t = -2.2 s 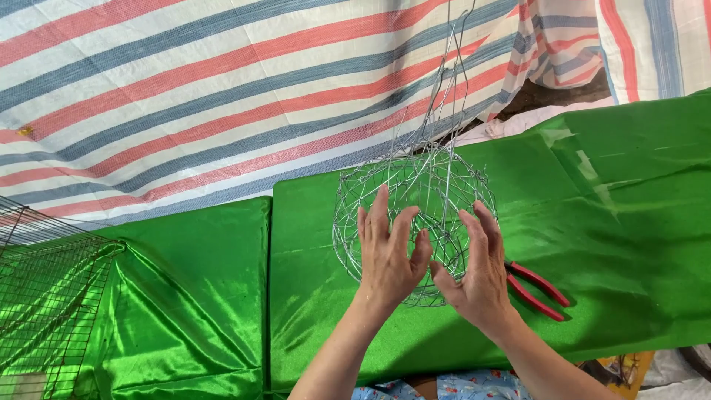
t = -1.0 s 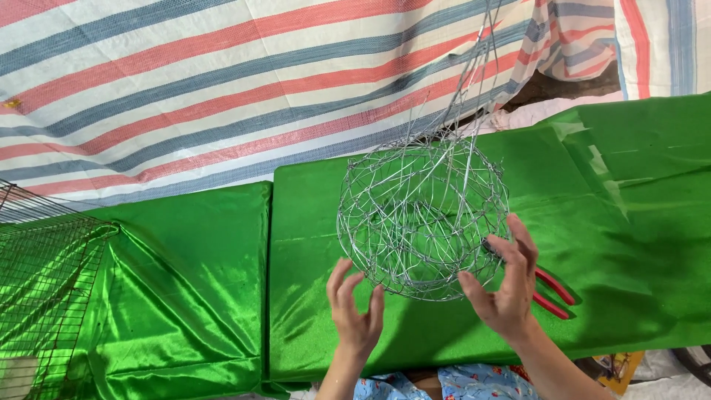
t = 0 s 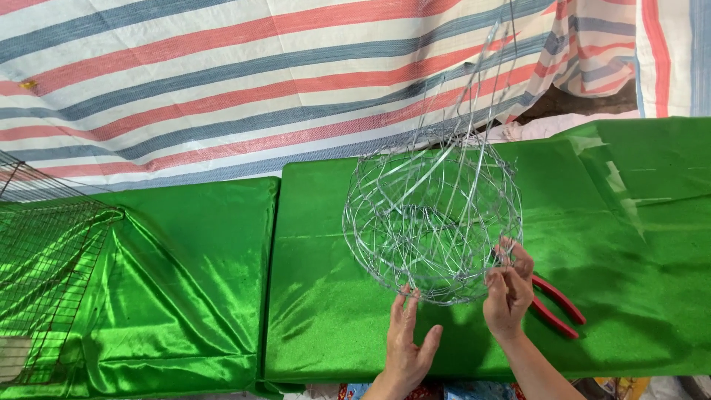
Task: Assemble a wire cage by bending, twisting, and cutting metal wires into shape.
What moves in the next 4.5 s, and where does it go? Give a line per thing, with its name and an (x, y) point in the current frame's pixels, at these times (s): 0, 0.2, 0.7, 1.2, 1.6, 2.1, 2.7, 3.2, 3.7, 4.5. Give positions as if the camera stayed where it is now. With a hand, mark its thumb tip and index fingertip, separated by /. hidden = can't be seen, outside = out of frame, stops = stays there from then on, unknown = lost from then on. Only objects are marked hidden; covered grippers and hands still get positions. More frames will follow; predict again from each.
round silver wire cage: (432, 216) (424, 200) (429, 192) (440, 183) (445, 183) (441, 187) (430, 201) (420, 200) (429, 196) (413, 191)
left hand: (438, 326)/(414, 290) (439, 300)/(399, 270) (434, 281)/(409, 258) (383, 269)/(378, 256) (401, 274)/(393, 252) (398, 279)/(392, 256) (397, 283)/(388, 265) (377, 280)/(364, 259) (362, 257)/(349, 240) (331, 235)/(335, 214)
right hand: (494, 271)/(485, 285) (490, 248)/(477, 253) (488, 245)/(484, 244) (508, 232)/(505, 236) (510, 235)/(507, 237) (493, 245)/(485, 252) (463, 267)/(463, 271) (497, 266)/(495, 261) (524, 199)/(507, 191) (476, 229)/(480, 212)

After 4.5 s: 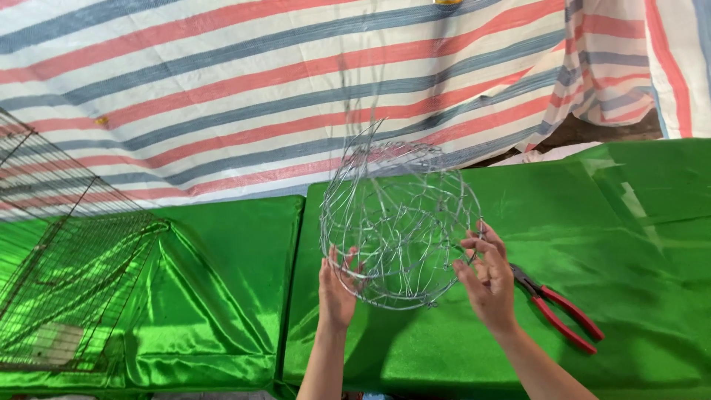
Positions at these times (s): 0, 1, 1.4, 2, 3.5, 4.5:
round silver wire cage: (401, 224) (408, 227) (410, 218) (423, 211) (470, 202) (459, 232)
left hand: (326, 264)/(334, 245) (332, 262)/(332, 245) (335, 245)/(339, 229) (348, 236)/(346, 226) (427, 302)/(406, 262) (398, 288)/(388, 267)
right hand: (457, 262)/(461, 245) (471, 271)/(477, 259) (463, 269)/(467, 256) (457, 270)/(466, 252) (549, 221)/(544, 219) (522, 165)/(502, 156)

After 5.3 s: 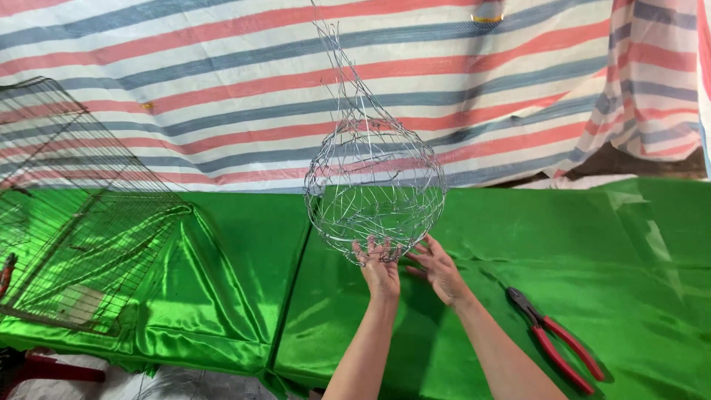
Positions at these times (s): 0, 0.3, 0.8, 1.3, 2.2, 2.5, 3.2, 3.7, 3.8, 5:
round silver wire cage: (375, 189) (385, 196) (388, 200) (399, 197) (397, 202) (401, 200) (409, 202) stops
left hand: (380, 247)/(351, 247) (386, 253)/(358, 252) (403, 270)/(384, 256) (363, 272)/(353, 262) (346, 252)/(353, 243) (348, 250)/(355, 239) (364, 265)/(359, 242) (362, 270)/(359, 246) (362, 271)/(359, 247) (368, 274)/(364, 251)
right hand: (421, 256)/(421, 233) (413, 249)/(419, 235) (423, 241)/(429, 233) (432, 238)/(435, 229) (438, 240)/(437, 230) (442, 238)/(439, 229) (446, 234)/(441, 223) (447, 230)/(440, 219) stops

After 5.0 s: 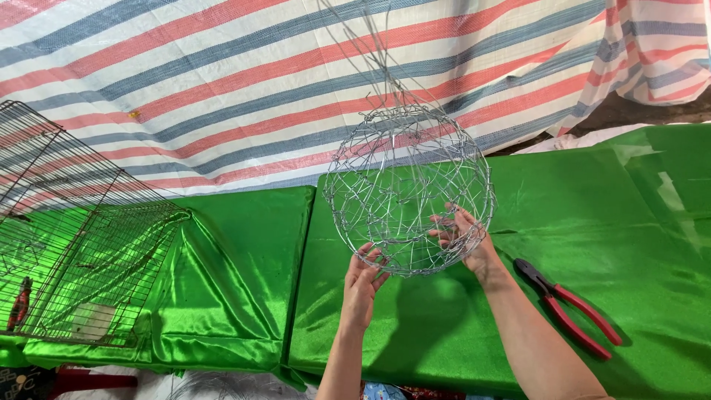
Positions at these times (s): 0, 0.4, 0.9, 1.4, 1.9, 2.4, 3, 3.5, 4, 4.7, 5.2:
round silver wire cage: (410, 191) (423, 185) (430, 185) (435, 182) (433, 194) (428, 196) (423, 194) (397, 185) (388, 184) stops
left hand: (374, 269)/(368, 245) (392, 271)/(386, 246) (389, 271)/(388, 257) (383, 264)/(371, 247) (365, 251)/(346, 227) (372, 247)/(344, 228) (377, 252)/(346, 232) (361, 244)/(342, 237) (358, 243)/(337, 241) (356, 239)/(336, 242) (361, 234)/(329, 239)
right hand: (458, 213)/(449, 206) (462, 212)/(447, 207) (459, 213)/(447, 216) (461, 214)/(441, 213) (453, 219)/(437, 218) (458, 217)/(436, 220) (467, 207)/(434, 216) (485, 203)/(451, 201) (474, 211)/(466, 195) (435, 233)/(447, 202) (440, 230)/(453, 208)

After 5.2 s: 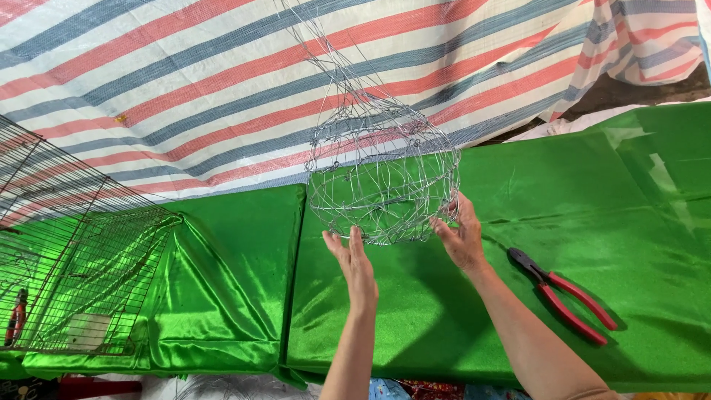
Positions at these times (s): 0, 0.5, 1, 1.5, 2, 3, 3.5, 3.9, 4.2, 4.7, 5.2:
round silver wire cage: (383, 173) (383, 177) (384, 178) (384, 177) (389, 179) (385, 186) (381, 191) (380, 195) (384, 200) stops
left hand: (356, 226)/(324, 233) (400, 245)/(384, 244) (396, 245)/(385, 242) (401, 244)/(388, 245) (403, 246)/(386, 239) (387, 233)/(377, 220) (397, 249)/(387, 242) (401, 258)/(394, 254) (406, 269)/(399, 264) (408, 280)/(403, 272) (379, 291)/(380, 287)
right hand: (434, 218)/(446, 196) (441, 220)/(448, 199) (444, 222)/(447, 199) (447, 219)/(449, 200) (450, 220)/(451, 203) (445, 221)/(452, 196) (442, 226)/(443, 197) (443, 230)/(441, 195) (451, 239)/(437, 200) (454, 241)/(436, 205) (444, 234)/(437, 200)

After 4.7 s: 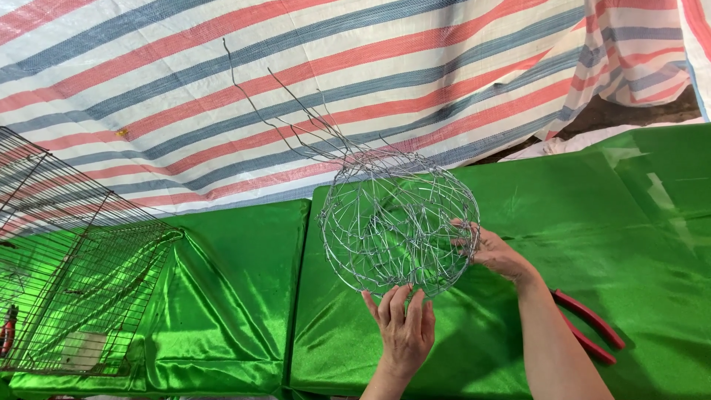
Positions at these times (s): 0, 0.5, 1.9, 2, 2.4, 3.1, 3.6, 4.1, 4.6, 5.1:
round silver wire cage: (400, 226) (400, 221) (411, 153) (419, 153) (430, 164) (431, 165) (414, 178) (417, 209) (435, 214) (440, 228)
left hand: (429, 302)/(424, 293) (400, 314)/(402, 310) (333, 223)/(326, 204) (331, 227)/(327, 210) unknown
right hand: (471, 260)/(451, 223) (461, 254)/(452, 218) (474, 195)/(468, 187) (479, 200)/(470, 187) (481, 216)/(473, 201) (484, 219)/(473, 201) (473, 220)/(463, 199) (479, 219)/(463, 209) (508, 210)/(470, 202) (505, 213)/(480, 208)

